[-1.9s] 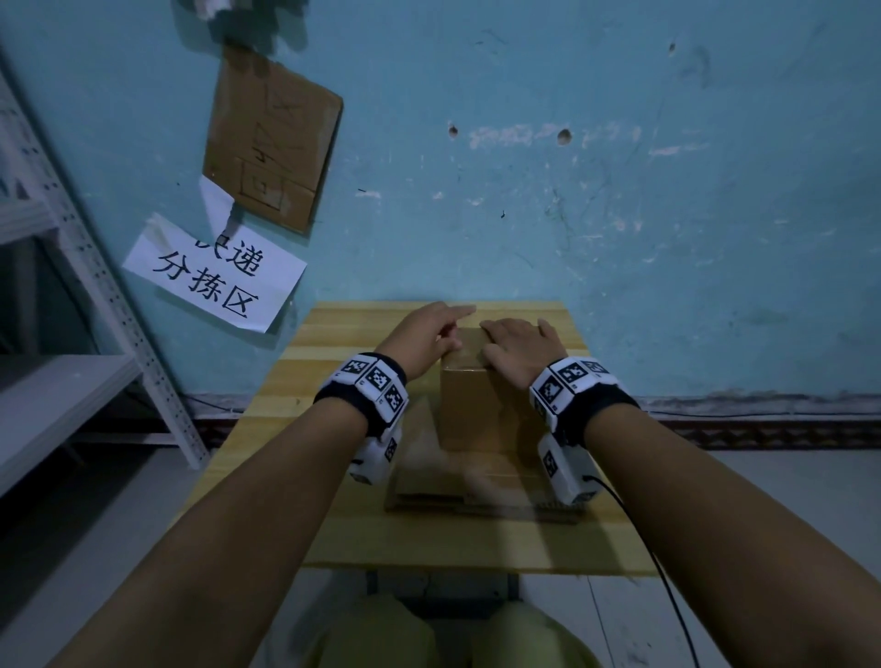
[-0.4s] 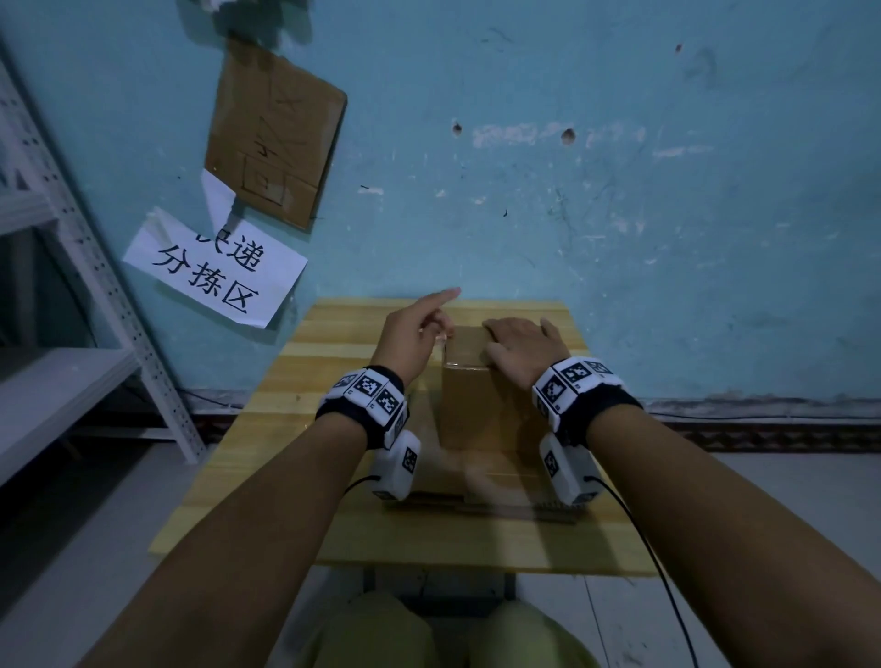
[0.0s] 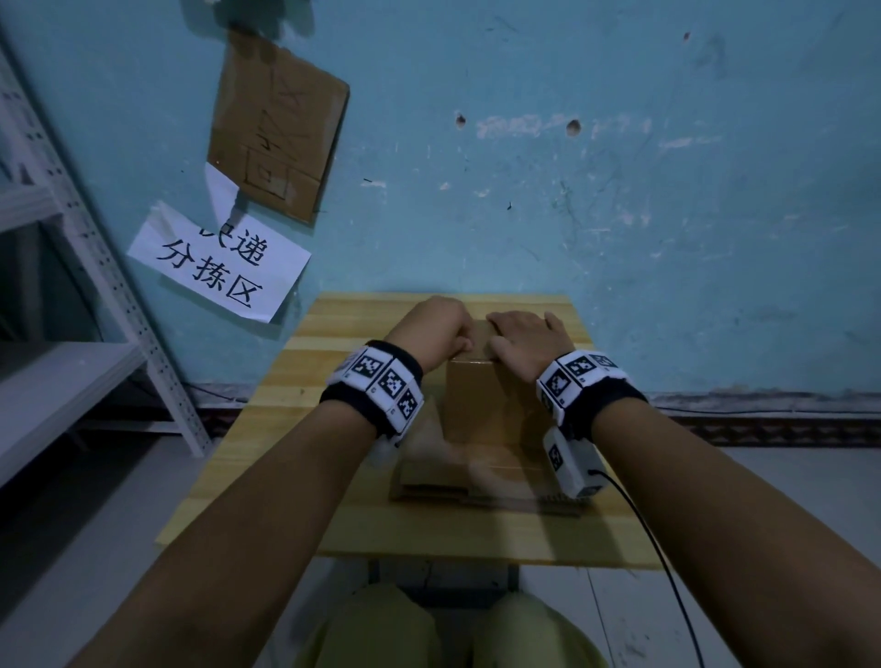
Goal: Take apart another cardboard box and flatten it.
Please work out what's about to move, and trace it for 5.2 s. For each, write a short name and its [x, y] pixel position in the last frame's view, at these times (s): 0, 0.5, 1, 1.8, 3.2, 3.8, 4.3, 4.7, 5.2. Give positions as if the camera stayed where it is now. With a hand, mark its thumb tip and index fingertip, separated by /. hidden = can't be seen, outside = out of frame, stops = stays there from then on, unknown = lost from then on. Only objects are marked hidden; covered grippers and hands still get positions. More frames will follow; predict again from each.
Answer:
left hand: [469, 338]/[467, 342] [456, 334]/[465, 348] [459, 333]/[460, 335] [478, 338]/[475, 337] [472, 326]/[472, 329] [468, 332]/[470, 338] [475, 334]/[482, 340] [458, 330]/[476, 322] [481, 369]/[474, 336]
right hand: [489, 343]/[488, 318] [488, 343]/[488, 321] [487, 342]/[488, 321] [487, 339]/[486, 328] [490, 339]/[487, 325] [489, 338]/[488, 322] [490, 338]/[488, 328] [491, 343]/[487, 318] [487, 347]/[478, 339]

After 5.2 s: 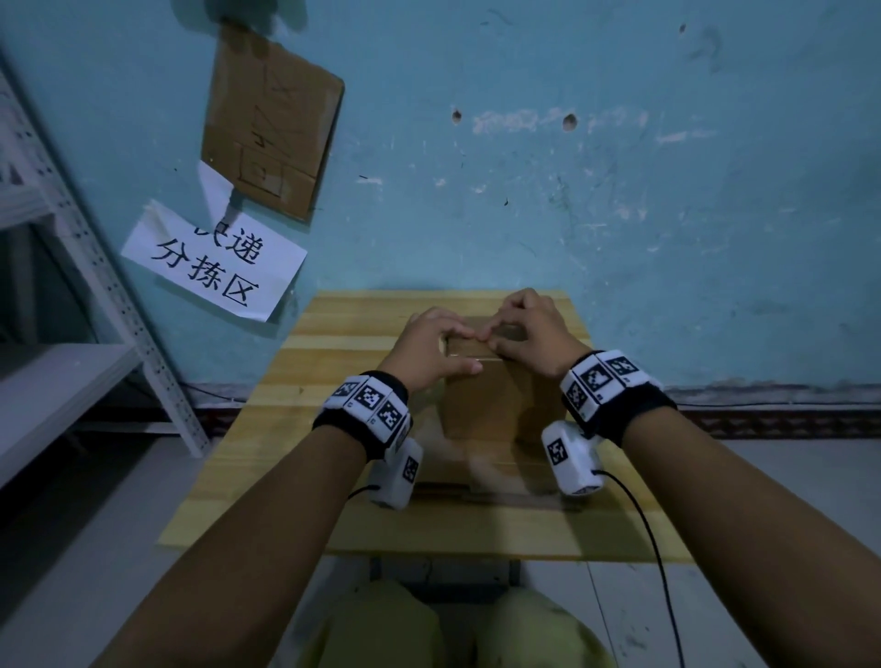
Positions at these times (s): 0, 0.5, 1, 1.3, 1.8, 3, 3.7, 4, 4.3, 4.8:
left hand: [481, 365]/[473, 333] [482, 365]/[471, 334] [481, 364]/[468, 334] [480, 365]/[465, 334] [480, 365]/[465, 336] [477, 363]/[462, 341] [474, 364]/[459, 342] [476, 362]/[462, 340] [467, 341]/[466, 345] [459, 340]/[457, 344]
right hand: [487, 344]/[478, 336] [476, 339]/[474, 338] [474, 338]/[472, 338] [473, 336]/[474, 336] [477, 337]/[474, 335] [471, 340]/[471, 334] [459, 335]/[464, 328] [464, 326]/[470, 324] [507, 312]/[494, 322] [508, 318]/[495, 328]

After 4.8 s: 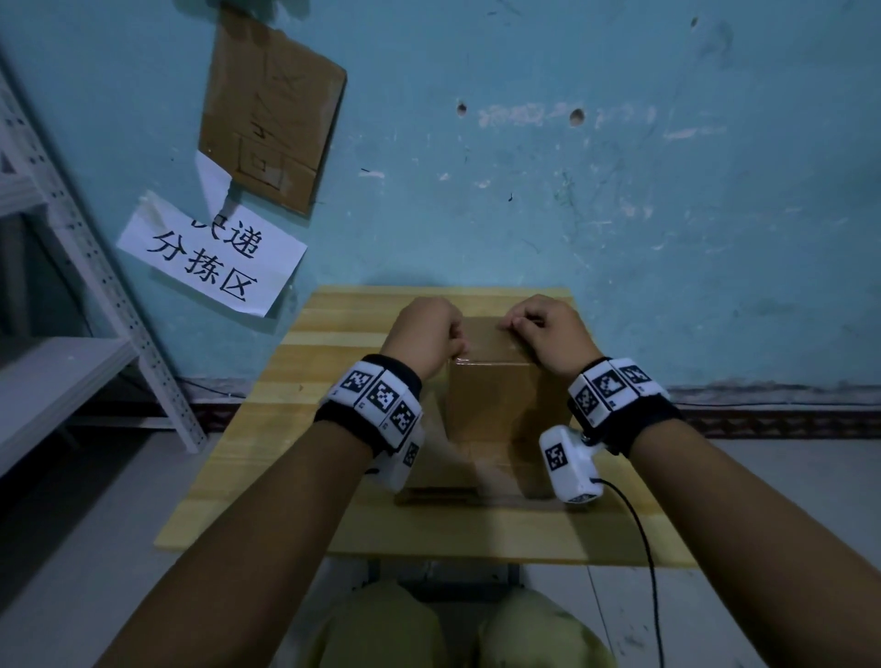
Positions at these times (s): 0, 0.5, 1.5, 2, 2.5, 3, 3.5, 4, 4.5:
left hand: [466, 339]/[463, 343] [467, 336]/[466, 342] [468, 339]/[462, 344] [470, 340]/[461, 343] [447, 339]/[454, 338] [460, 353]/[453, 350] [456, 339]/[458, 347] stops

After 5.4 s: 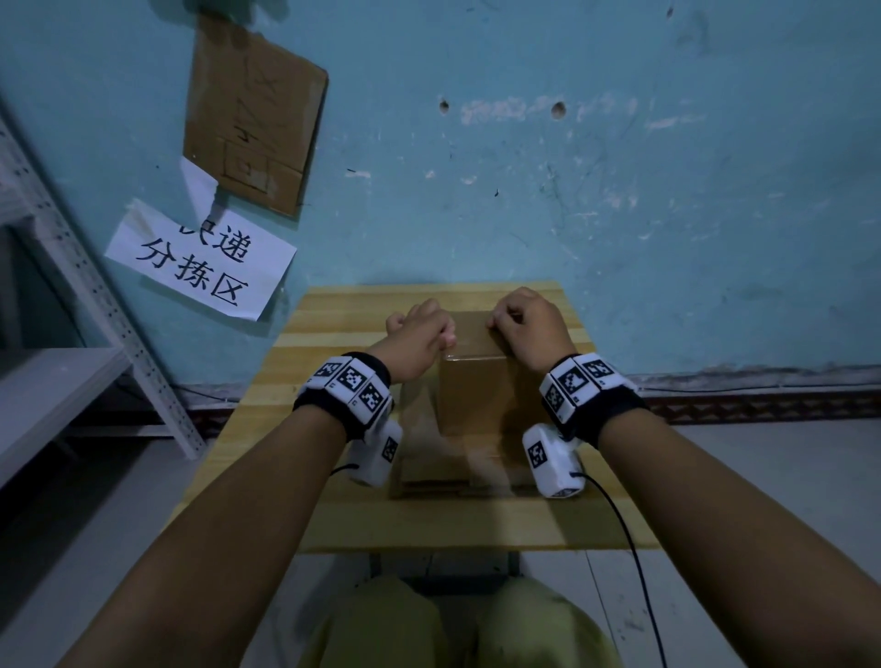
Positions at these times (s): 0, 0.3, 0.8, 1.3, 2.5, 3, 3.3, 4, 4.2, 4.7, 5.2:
left hand: [448, 331]/[451, 339] [451, 332]/[449, 340] [455, 328]/[453, 335] [448, 339]/[453, 341] [458, 325]/[459, 317] [429, 328]/[431, 330] [431, 336]/[423, 320] [421, 349]/[417, 337] [423, 342]/[424, 346] [426, 338]/[419, 324] [429, 351]/[434, 358]
right hand: [494, 312]/[492, 323] [494, 311]/[492, 322] [493, 312]/[492, 322] [496, 313]/[494, 321] [493, 309]/[494, 316] [494, 310]/[494, 318] [491, 311]/[494, 318] [442, 362]/[452, 309] stops

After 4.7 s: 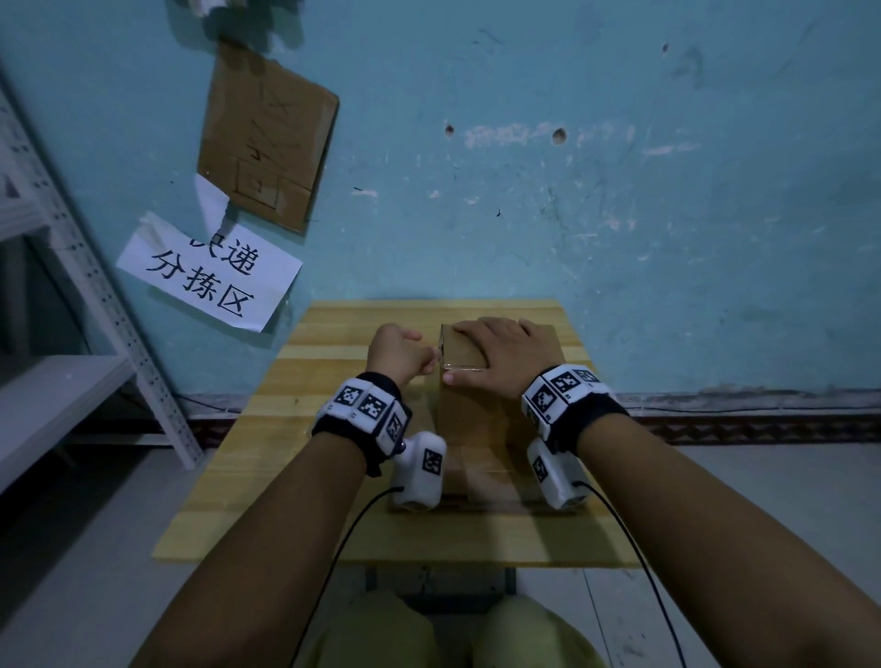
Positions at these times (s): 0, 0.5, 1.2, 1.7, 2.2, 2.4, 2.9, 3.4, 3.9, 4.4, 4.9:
left hand: [427, 354]/[421, 340] [429, 366]/[434, 372] [424, 339]/[428, 333] [426, 338]/[429, 348] [431, 359]/[436, 360] [431, 353]/[425, 355] [430, 356]/[437, 356] [417, 372]/[425, 370] [431, 370]/[430, 364] [415, 378]/[413, 385] [430, 370]/[433, 361]

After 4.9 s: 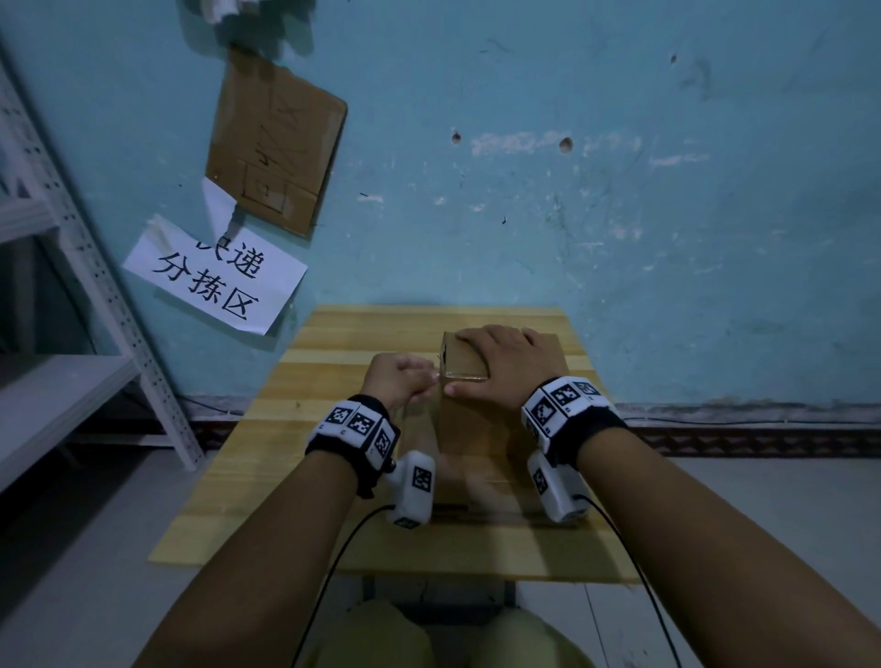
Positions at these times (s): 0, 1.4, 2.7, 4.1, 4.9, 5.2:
small brown taped cardboard box: [498, 391] [442, 400] [446, 402] [452, 417] stops
left hand: [432, 377]/[435, 368] [440, 348]/[450, 340] [439, 333]/[434, 337] [457, 355]/[447, 370] [440, 352]/[437, 367] [430, 358]/[425, 354]
right hand: [444, 386]/[457, 332] [462, 397]/[463, 351] [447, 386]/[474, 351] [457, 417]/[476, 375] stops

